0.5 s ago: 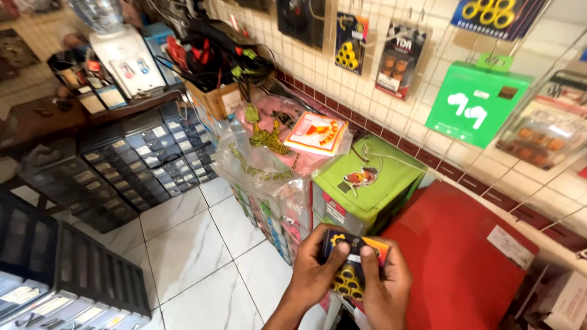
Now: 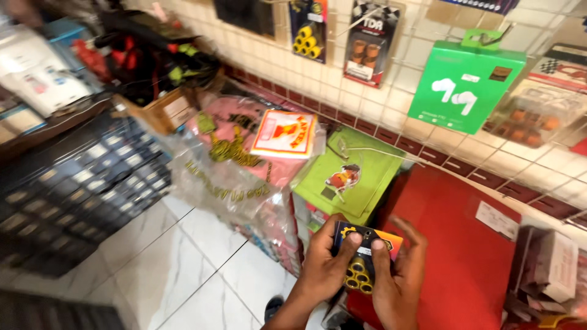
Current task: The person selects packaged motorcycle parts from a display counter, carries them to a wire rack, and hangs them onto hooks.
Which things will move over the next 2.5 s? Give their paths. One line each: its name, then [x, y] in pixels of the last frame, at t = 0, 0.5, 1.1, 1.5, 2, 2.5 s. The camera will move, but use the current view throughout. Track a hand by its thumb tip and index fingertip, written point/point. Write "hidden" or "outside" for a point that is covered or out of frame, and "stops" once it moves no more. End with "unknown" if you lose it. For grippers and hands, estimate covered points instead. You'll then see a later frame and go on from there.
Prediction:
blue pack of yellow roller weights: [363, 258] [320, 208] [298, 84] outside outside outside
left hand: [359, 232]/[354, 236] [326, 182]/[326, 183] [288, 44]/[295, 46] outside outside outside
right hand: [379, 242]/[391, 225] [342, 198]/[348, 189] [332, 63]/[345, 62] outside outside outside

